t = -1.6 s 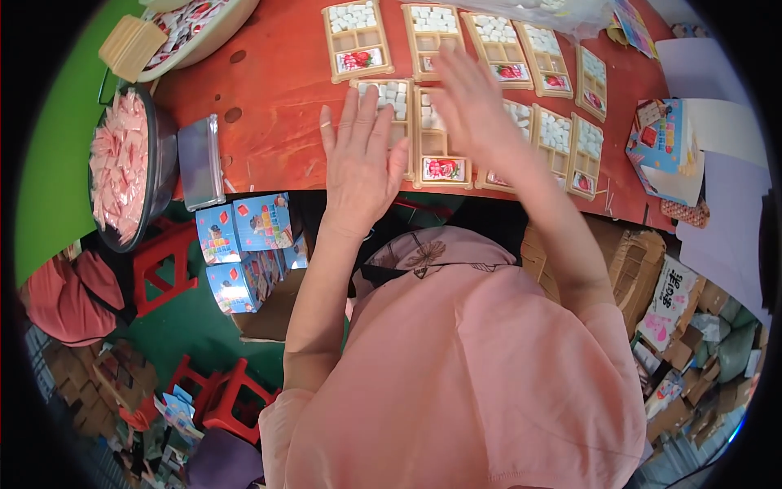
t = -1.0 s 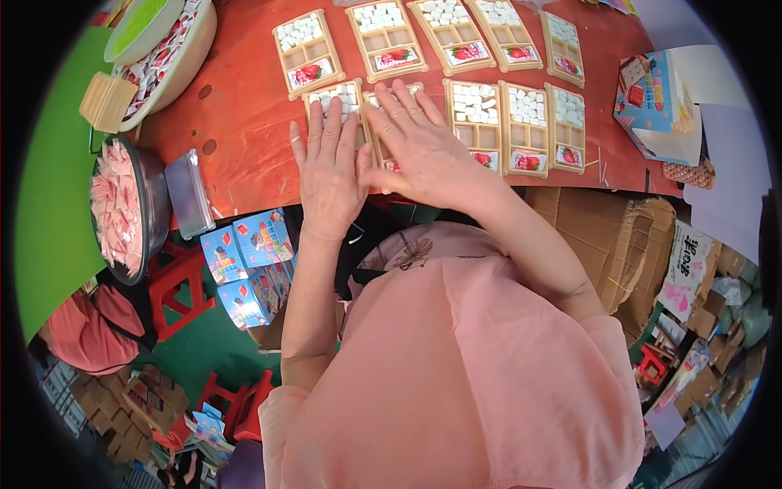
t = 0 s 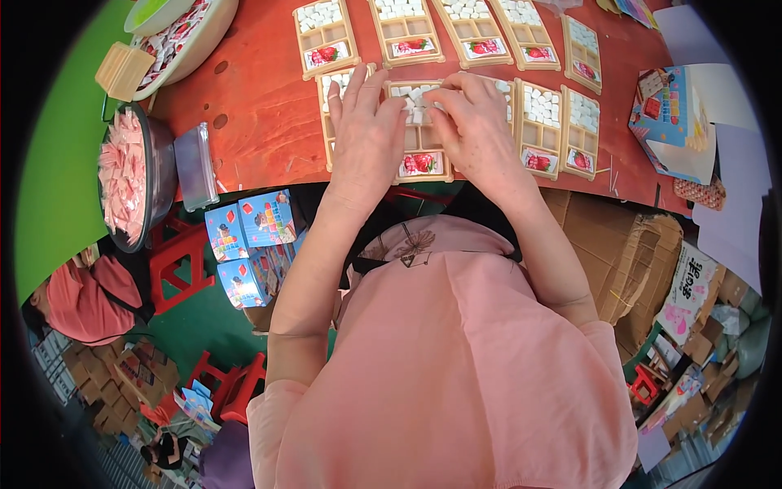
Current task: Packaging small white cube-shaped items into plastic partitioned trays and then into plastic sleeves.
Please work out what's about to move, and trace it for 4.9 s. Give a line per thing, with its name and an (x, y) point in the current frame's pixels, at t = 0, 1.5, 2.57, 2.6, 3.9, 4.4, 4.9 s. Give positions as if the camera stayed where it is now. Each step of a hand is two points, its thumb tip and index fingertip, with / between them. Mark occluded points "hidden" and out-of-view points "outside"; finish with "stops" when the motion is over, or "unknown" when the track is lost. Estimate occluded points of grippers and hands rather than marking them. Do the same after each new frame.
left hand: (400, 115)/(401, 99) (401, 129)/(395, 126) (479, 190)/(480, 164) (479, 190)/(479, 164) (441, 57)/(466, 71) (448, 6)/outside (229, 167)/(189, 180)
right hand: (434, 112)/(432, 99) (410, 141)/(407, 101) (488, 140)/(506, 102) (488, 139)/(505, 102) (494, 123)/(503, 85) (474, 110)/(464, 95) (289, 183)/(279, 180)

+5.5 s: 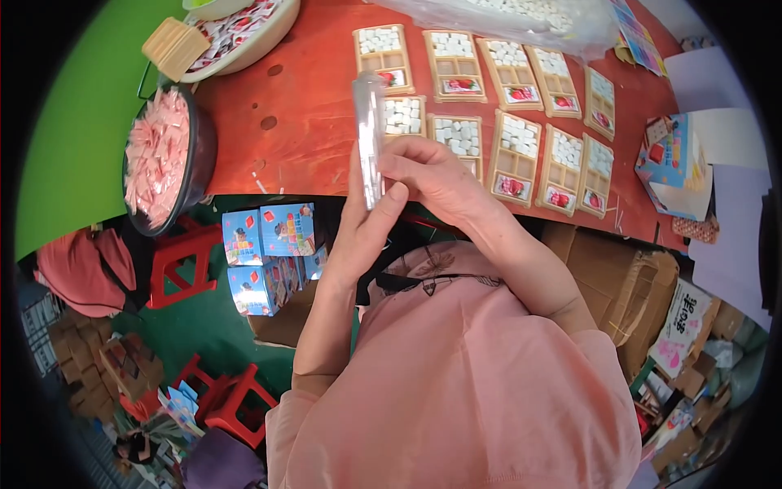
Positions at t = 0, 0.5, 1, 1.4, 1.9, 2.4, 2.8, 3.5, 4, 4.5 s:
stack of clear plastic lids: (369, 141) (498, 138) (579, 143) (600, 140) (574, 128) (558, 126) (563, 135) (554, 130) (570, 147) (560, 165)
clear plastic lid: hidden hidden (604, 202) (607, 174) (584, 173) (586, 175) (581, 174) (582, 175) (601, 178) (599, 177)
left hand: (402, 186)/(368, 137) (496, 192)/(474, 141) (583, 197)/(561, 147) (596, 194)/(593, 158) (562, 145)/(564, 138) (548, 144)/(549, 135) (553, 153)/(554, 146) (542, 148)/(547, 142) (547, 154)/(550, 150) (532, 157)/(525, 130)
right hand: (380, 160)/(377, 167) (496, 166)/(482, 173) (600, 210)/(597, 208) (610, 206)/(611, 190) (606, 197)/(605, 178) (610, 200)/(609, 174) (600, 188)/(595, 178) (569, 174)/(593, 158) (589, 172)/(605, 153) (598, 171)/(610, 156)

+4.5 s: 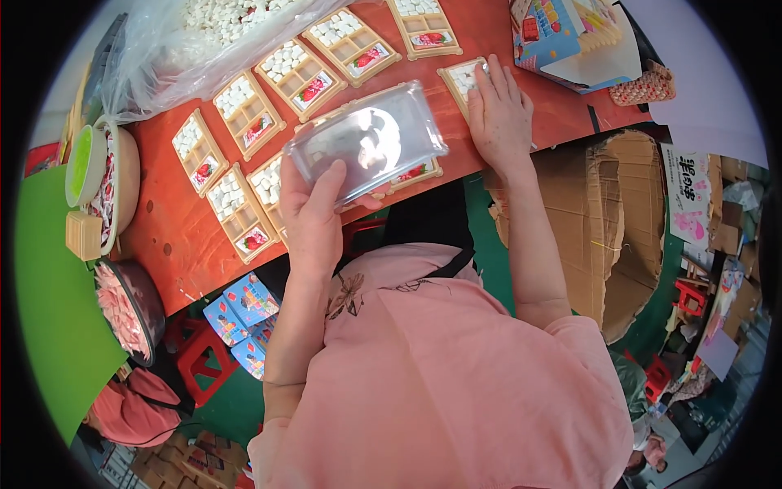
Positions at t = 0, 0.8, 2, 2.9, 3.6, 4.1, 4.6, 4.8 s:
stack of clear plastic lids: (367, 143) (392, 157) (263, 192) (355, 169) (374, 163) (373, 169) (355, 180) (350, 178)
beige partitioned tray of white cubes: (402, 149) (402, 149) (393, 137) (409, 127) (409, 127) (409, 127) (415, 125) (432, 120)
clear plastic lid: hidden hidden hidden hidden (415, 121) (411, 124) (418, 125) (434, 119)
left hand: (331, 158)/(319, 131) (339, 180)/(349, 157) (205, 192)/(272, 141) (287, 145)/(391, 146) (367, 128)/(380, 127) (365, 134)/(369, 131) (341, 149)/(345, 135) (309, 148)/(350, 130)
right hand: (470, 94)/(480, 68) (382, 220)/(374, 207) (387, 162)/(397, 137) (362, 195)/(359, 196) (451, 113)/(450, 102) (439, 134)/(433, 116) (394, 120)/(416, 81) (407, 110)/(414, 88)

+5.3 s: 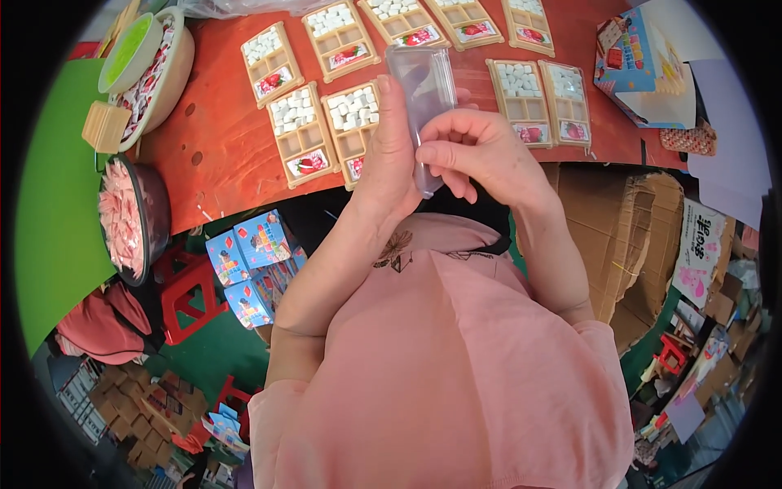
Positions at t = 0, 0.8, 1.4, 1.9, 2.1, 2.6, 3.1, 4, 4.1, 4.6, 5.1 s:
stack of clear plastic lids: (424, 116) (370, 136) (400, 154) (367, 152) (371, 136) (370, 131) (344, 143) (346, 164) (348, 164) (386, 163) (390, 167)
beige partitioned tray of white cubes: (425, 108) (425, 108) (425, 108) (438, 110) (457, 109) stops
clear plastic lid: hidden (430, 107) (429, 113) (439, 111) (458, 109) stops
left hand: (370, 76)/(457, 94) (375, 103)/(366, 92) (416, 120)/(396, 108) (358, 115)/(357, 108) (323, 96)/(384, 90) (316, 104)/(411, 103) (343, 114)/(340, 92) (373, 182)/(338, 142) (379, 182)/(336, 142) (396, 187)/(367, 134) (400, 193)/(371, 140)
right hand: (420, 151)/(416, 149) (465, 115)/(462, 121) (464, 116)/(474, 117) (428, 103)/(421, 77) (450, 97)/(450, 85) (373, 153)/(368, 155) (396, 139)/(393, 142) (406, 134)/(412, 138) (407, 134)/(412, 139) (404, 133)/(416, 135) (402, 138)/(404, 116)

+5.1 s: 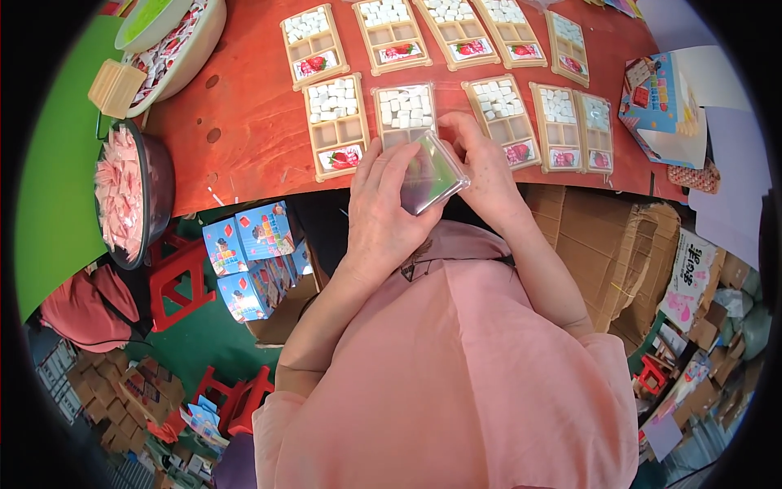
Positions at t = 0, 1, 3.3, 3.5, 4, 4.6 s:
stack of clear plastic lids: (429, 172) (403, 162) (355, 162) (353, 164) (282, 174) (273, 160)
beige partitioned tray of white cubes: (407, 132) (406, 132) (441, 128) stops
clear plastic lid: (407, 132) (407, 125) (440, 128) stops
left hand: (433, 200)/(415, 142) (429, 189)/(385, 134) (363, 183)/(316, 132) (365, 193)/(328, 133) (310, 162)/(278, 128) (230, 158)/(287, 124)
right hand: (441, 145)/(445, 122) (423, 152)/(428, 135) (368, 104)/(379, 110) (362, 103)/(377, 94) (340, 118)/(324, 99) (288, 198)/(287, 210)

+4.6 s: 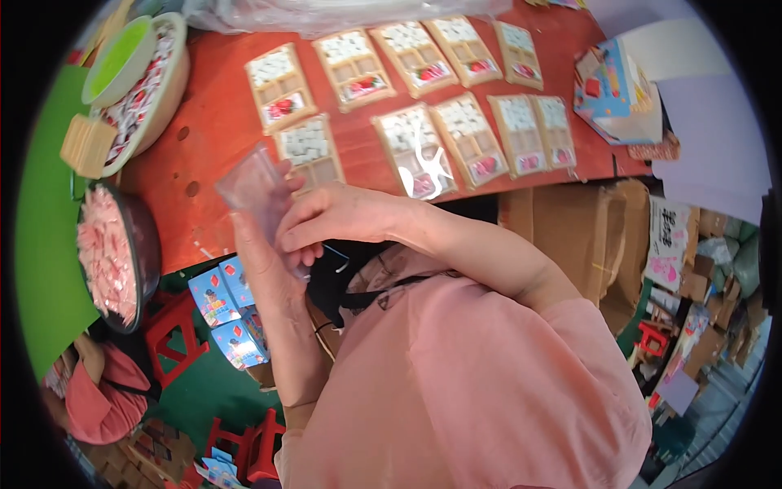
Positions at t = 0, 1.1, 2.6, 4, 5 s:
stack of clear plastic lids: (265, 205) (264, 111) (313, 102) (272, 130) (360, 101)
beige partitioned tray of white cubes: (353, 68) (353, 68) (353, 68) (343, 71) (314, 65)
clear plastic lid: hidden (292, 88) (253, 88) stops
clear plastic lid: hidden hidden (338, 97) (344, 71) (314, 65)
left hand: (226, 209)/(272, 169) (274, 77)/(262, 82) (312, 65)/(307, 66) (246, 92)/(264, 96) (306, 69)/(373, 59)
right hand: (285, 241)/(284, 252) (324, 83)/(334, 78) (355, 111)/(357, 114) (324, 76)/(346, 53) (360, 118)/(354, 126)

